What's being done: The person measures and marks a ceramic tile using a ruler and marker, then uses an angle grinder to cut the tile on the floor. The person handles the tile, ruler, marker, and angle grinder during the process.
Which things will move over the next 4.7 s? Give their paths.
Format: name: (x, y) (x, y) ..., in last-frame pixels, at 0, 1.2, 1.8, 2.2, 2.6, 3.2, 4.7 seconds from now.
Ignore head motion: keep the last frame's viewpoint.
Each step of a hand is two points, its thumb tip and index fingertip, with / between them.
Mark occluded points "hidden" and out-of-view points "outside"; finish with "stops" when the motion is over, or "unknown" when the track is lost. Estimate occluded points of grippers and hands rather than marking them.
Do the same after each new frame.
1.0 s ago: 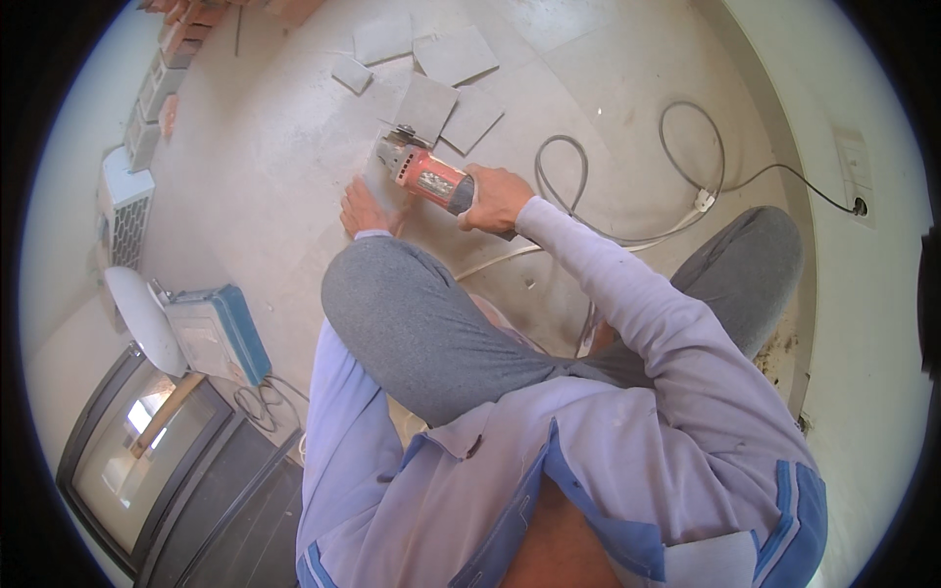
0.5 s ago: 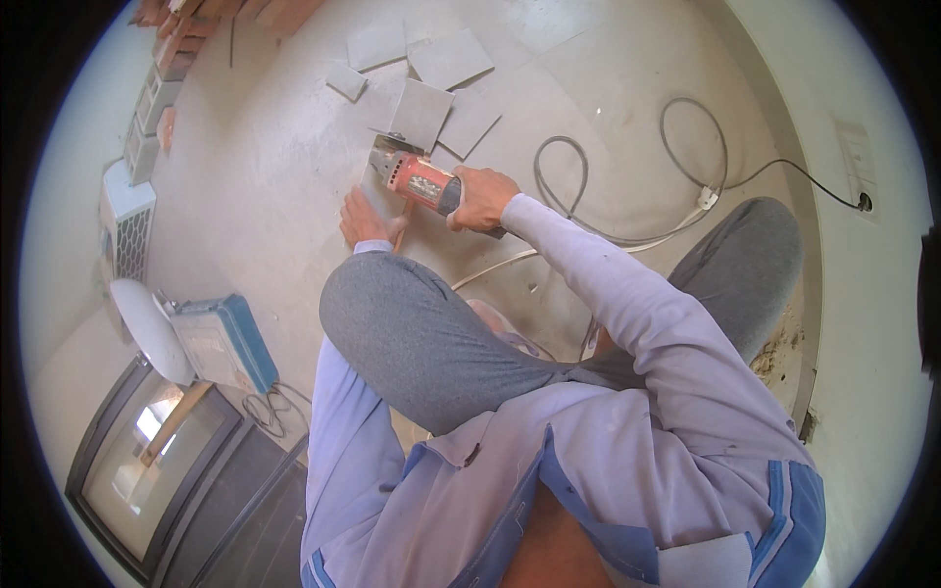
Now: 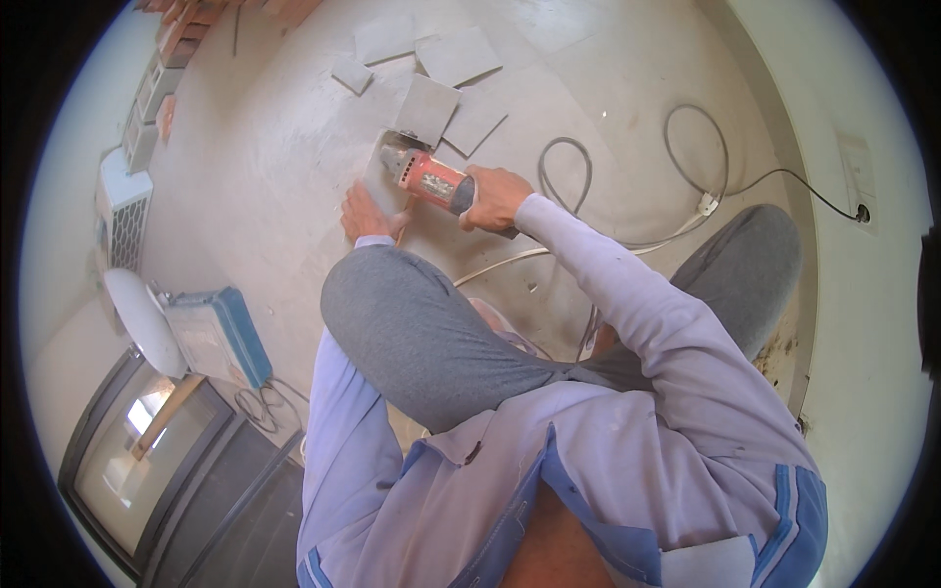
red angle grinder: (428, 176) (415, 166) (380, 199) (381, 196) (386, 182) (585, 59) (590, 65)
large grey ceramic tile: (382, 182) (421, 192) (421, 192) (421, 192) (421, 192) (394, 193) (234, 391)
left hand: (413, 210)/(361, 181) (400, 200)/(365, 187) (353, 214)/(392, 185) (350, 216)/(387, 183) (361, 204)/(395, 177) (425, 209)/(369, 187) (342, 238)/(268, 222)
right hand: (468, 227)/(474, 187) (456, 222)/(462, 175) (424, 248)/(420, 193) (426, 249)/(422, 191) (429, 235)/(433, 181) (608, 99)/(615, 73) (603, 107)/(618, 76)

